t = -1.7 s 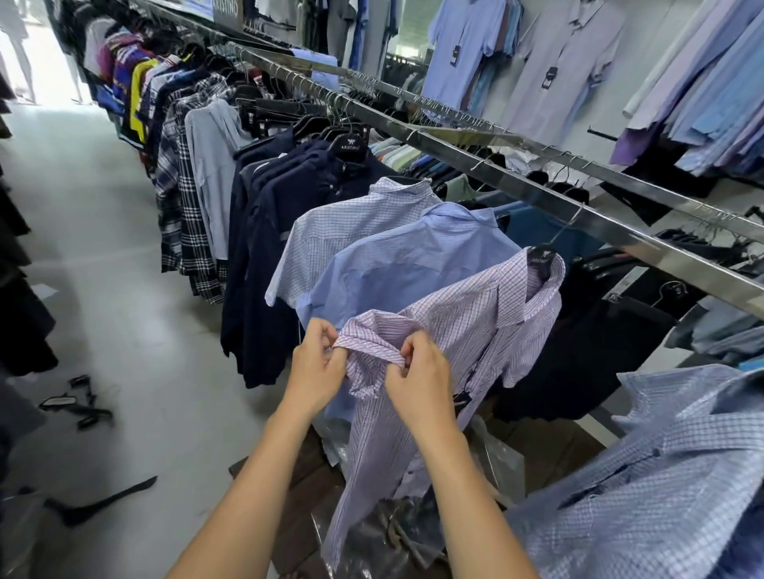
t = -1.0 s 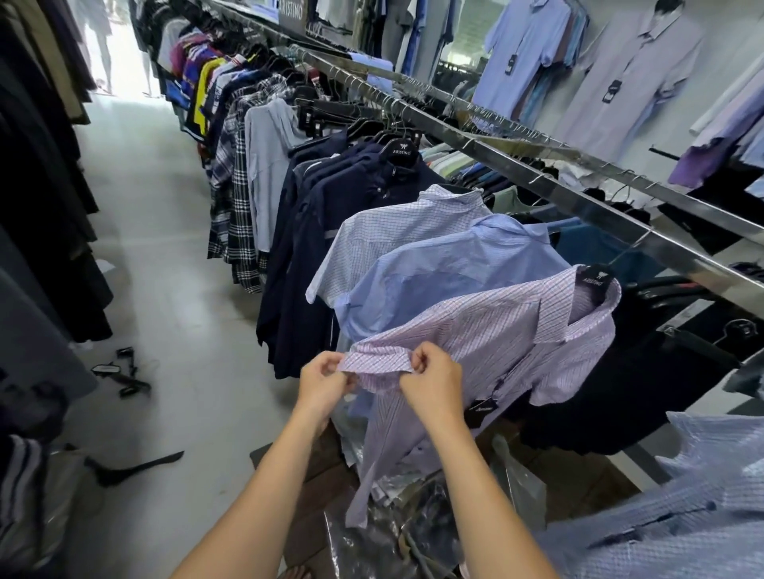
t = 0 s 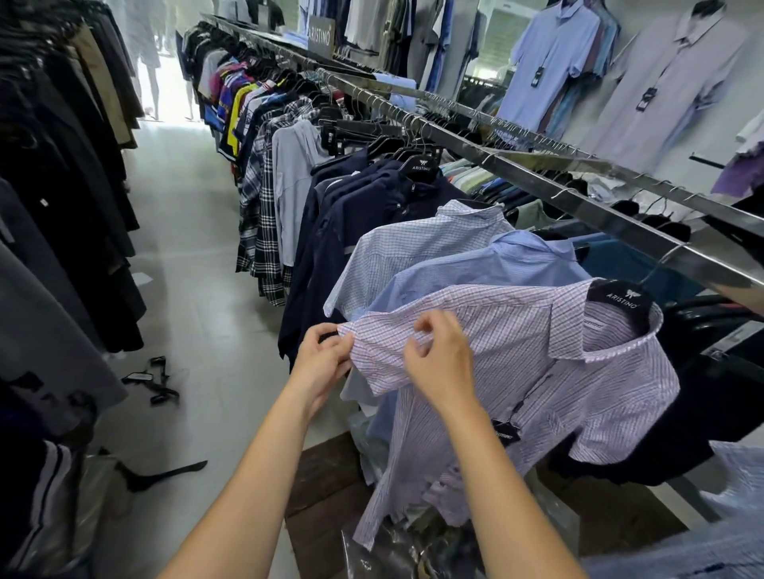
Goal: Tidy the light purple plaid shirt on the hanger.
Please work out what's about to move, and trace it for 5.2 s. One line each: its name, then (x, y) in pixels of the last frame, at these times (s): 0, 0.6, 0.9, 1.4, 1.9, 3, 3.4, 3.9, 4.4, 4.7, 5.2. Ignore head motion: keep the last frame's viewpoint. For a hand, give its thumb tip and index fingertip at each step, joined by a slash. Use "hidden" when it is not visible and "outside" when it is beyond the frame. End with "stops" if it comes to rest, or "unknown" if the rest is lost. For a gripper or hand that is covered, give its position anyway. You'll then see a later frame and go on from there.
light purple plaid shirt: (507, 382) (505, 384) (567, 384) (546, 381) (501, 336) (553, 386) (549, 394) (542, 396) (553, 398) (548, 402) (543, 404)
left hand: (351, 336)/(346, 327) (354, 332)/(360, 334) (425, 309)/(428, 316) (591, 328)/(591, 334) (642, 350)/(636, 354) (716, 432)/(708, 424) (724, 491)/(714, 472) (725, 494)/(727, 494) (718, 461)/(719, 461) (650, 497)/(615, 494) (603, 541)/(596, 538)
right hand: (410, 339)/(413, 331) (459, 291)/(456, 294) (484, 277)/(478, 280) (630, 311)/(619, 322) (671, 380)/(705, 349) (687, 477)/(698, 476) (683, 517)/(702, 508) outside outside outside/(661, 555) outside/(685, 575)

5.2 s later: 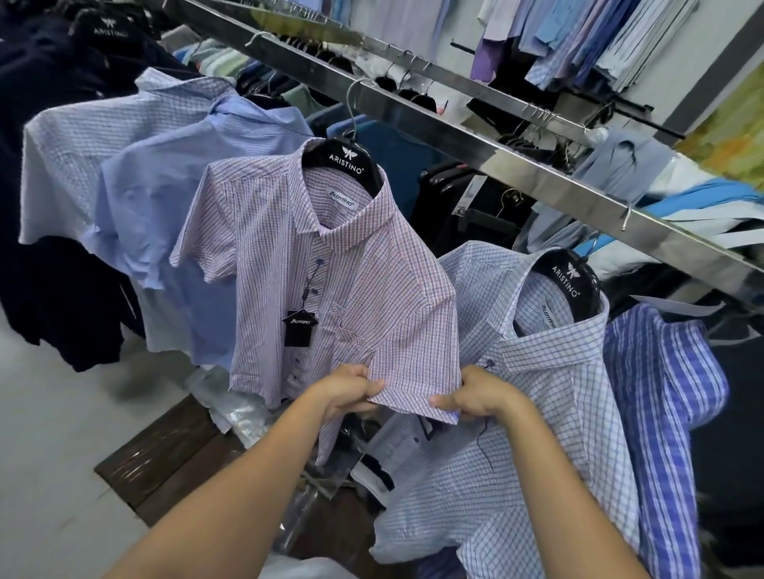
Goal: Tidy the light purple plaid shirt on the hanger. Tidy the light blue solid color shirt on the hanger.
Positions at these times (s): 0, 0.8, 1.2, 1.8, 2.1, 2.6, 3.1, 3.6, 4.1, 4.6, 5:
light purple plaid shirt: (316, 293) (307, 289) (311, 287) (306, 283) (303, 278) (310, 273) (323, 294) (295, 276) (288, 291) (273, 291) (287, 299)
light blue solid shirt: (155, 215) (155, 215) (155, 215) (155, 215) (155, 215) (155, 215) (155, 215) (155, 215) (155, 215) (209, 239) (224, 220)
left hand: (383, 389)/(380, 389) (395, 352)/(381, 346) (445, 300)/(464, 294) (446, 305)/(434, 308) (445, 300)/(438, 300) (440, 288)/(444, 278) (336, 193)/(337, 179) (274, 192)/(297, 180) (293, 213)/(298, 202) (226, 138)/(233, 133) (220, 127)/(230, 98)
right hand: (432, 406)/(436, 387) (447, 417)/(452, 410) (440, 416)/(448, 406) (433, 339)/(448, 359) (427, 393)/(439, 392) (410, 345)/(425, 350) (397, 252)/(417, 222) (374, 209)/(378, 180) (270, 127)/(277, 130) (254, 144)/(314, 125) (300, 157)/(357, 141)

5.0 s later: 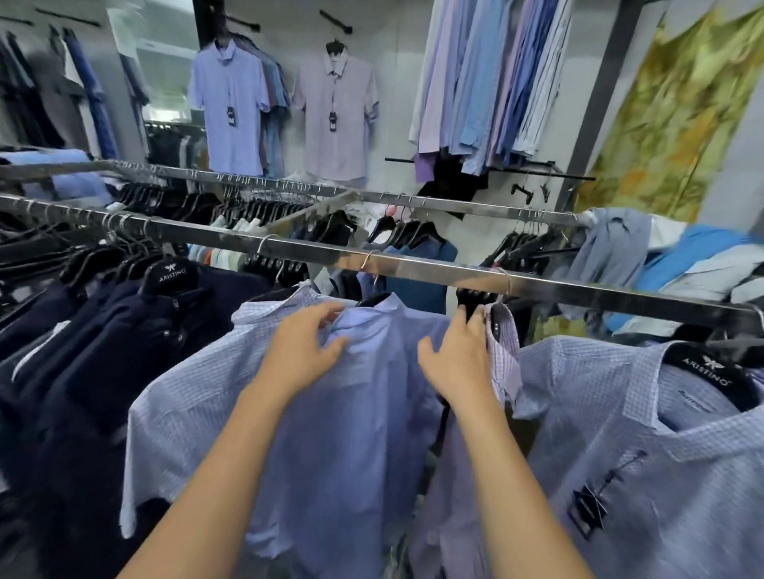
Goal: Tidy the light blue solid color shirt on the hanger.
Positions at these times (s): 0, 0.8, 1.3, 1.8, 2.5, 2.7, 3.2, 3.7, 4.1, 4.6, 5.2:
light purple plaid shirt: (454, 478) (514, 417) stops
light blue solid shirt: (352, 418) (356, 437) (349, 437) (348, 444) (359, 453) (377, 453) (354, 462) (343, 471) (344, 455) (383, 463) (349, 449)
left hand: (346, 339)/(342, 309) (367, 336)/(368, 328) (345, 342)/(346, 328) (368, 346)/(357, 356) (356, 331)/(348, 336) (350, 329)/(343, 334) (344, 346)/(360, 336) (346, 377)/(336, 380) (361, 390)/(359, 374) (385, 436)/(358, 359) outside
right hand: (429, 340)/(466, 306) (395, 296)/(390, 323) (370, 316)/(363, 315) (358, 310)/(387, 307) (368, 331)/(359, 316) (373, 328)/(363, 311) (352, 335)/(343, 334) (338, 365)/(342, 361) (377, 409)/(391, 360) (391, 526)/(402, 506) outside

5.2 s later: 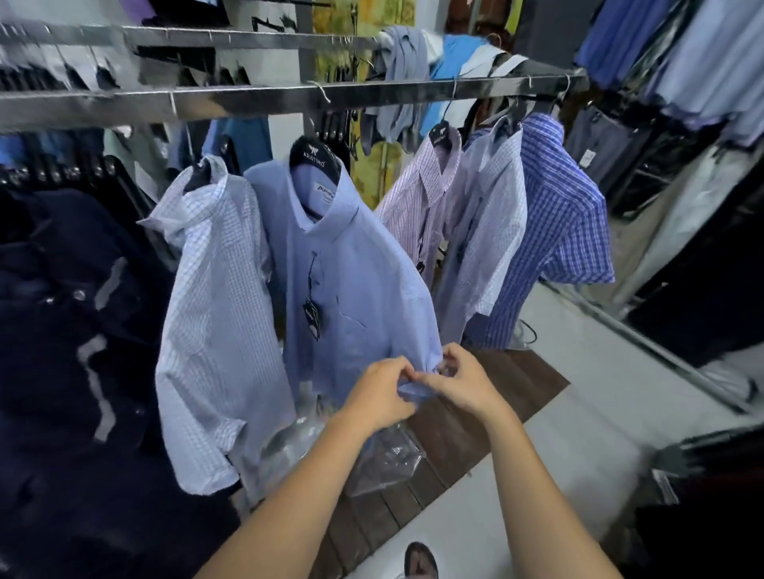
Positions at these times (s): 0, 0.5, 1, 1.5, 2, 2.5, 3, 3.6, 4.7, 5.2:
light blue solid shirt: (346, 293) (340, 313) (340, 312) (334, 316) (322, 302) (338, 309) (355, 285) (408, 253) (421, 266) (407, 252)
left hand: (412, 403)/(413, 389) (410, 407)/(414, 404) (355, 422)/(364, 413) (378, 433)/(389, 423) (378, 305)/(379, 289) (374, 280)/(381, 247) (366, 248)/(370, 246) (274, 216)/(283, 200) (289, 276)/(286, 280) (311, 230)/(308, 224)
right hand: (415, 383)/(438, 373) (462, 405)/(462, 406) (466, 445)/(470, 448) (380, 359)/(402, 328) (420, 336)/(433, 356) (441, 311)/(435, 304) (340, 192)/(352, 163) (408, 177)/(396, 157) (434, 170)/(421, 149) (424, 171)/(428, 169)

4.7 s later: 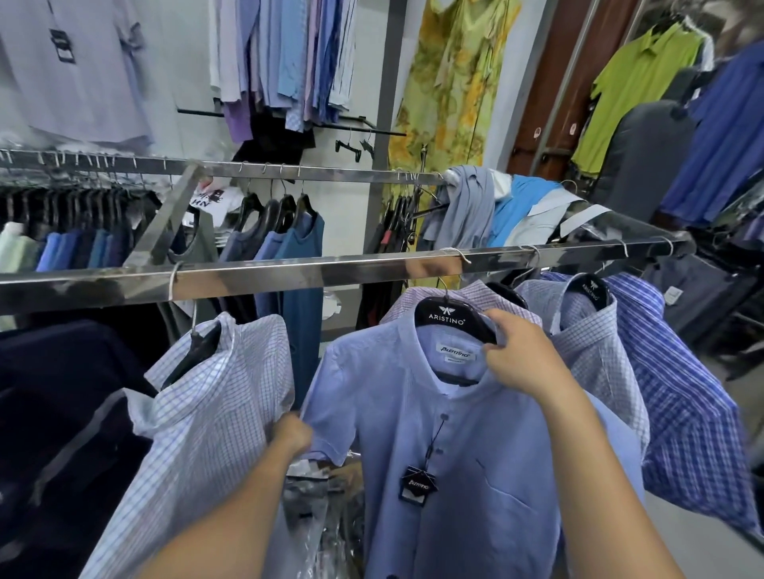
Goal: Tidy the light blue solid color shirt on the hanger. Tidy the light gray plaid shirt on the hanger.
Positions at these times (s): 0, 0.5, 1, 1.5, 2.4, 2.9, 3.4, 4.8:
light blue solid shirt: (466, 472) (447, 457) (431, 461) (429, 486) (400, 391) stops
light gray plaid shirt: (209, 436) (209, 436) (209, 436) (209, 436) outside outside (215, 563) (188, 494)
left hand: (302, 424)/(299, 424) (335, 380)/(334, 368) (431, 306)/(419, 293) (406, 331)/(404, 312) (167, 456)/(162, 450) (147, 473)/(139, 473) (157, 482)/(167, 449) (182, 313)/(187, 338)
right hand: (494, 348)/(480, 317) (481, 348)/(487, 347) (448, 364)/(445, 346) (423, 351)/(420, 333) (183, 391)/(194, 423) (210, 392)/(182, 404) (202, 383)/(179, 395) (220, 336)/(207, 335)

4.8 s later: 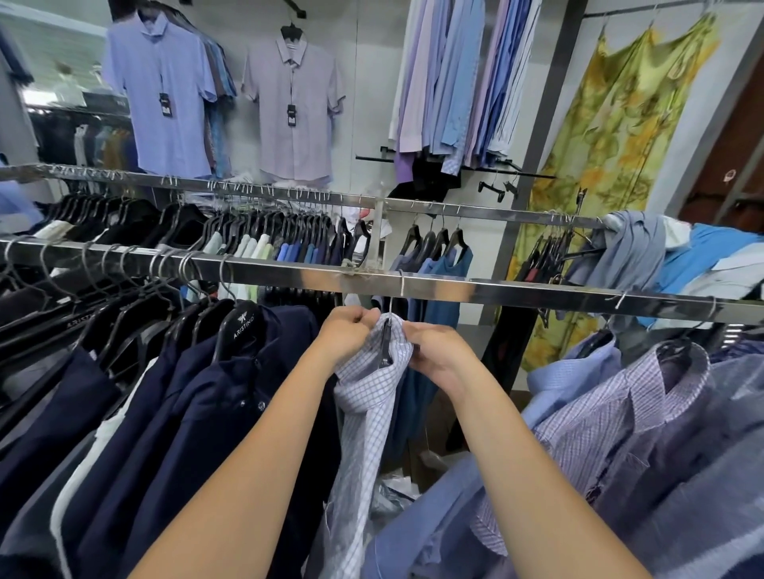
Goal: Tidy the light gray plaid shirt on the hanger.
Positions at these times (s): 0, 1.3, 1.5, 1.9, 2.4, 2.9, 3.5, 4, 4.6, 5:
light gray plaid shirt: (362, 448) (395, 479) (396, 481) (361, 484) (372, 512) (387, 527) (372, 540) outside (369, 560) (347, 544)
left hand: (376, 309)/(378, 328) (363, 339)/(362, 347) (353, 351)/(363, 346) (361, 375)/(381, 367) (384, 387)/(373, 409) (391, 405)/(397, 411) (403, 439)/(393, 399) (502, 553)/(515, 532) outside outside
right hand: (400, 332)/(390, 330) (416, 342)/(426, 336) (429, 346)/(425, 344) (418, 363)/(402, 373) (399, 383)/(413, 396) (394, 392)/(421, 395) (428, 463)/(423, 441) outside outside outside

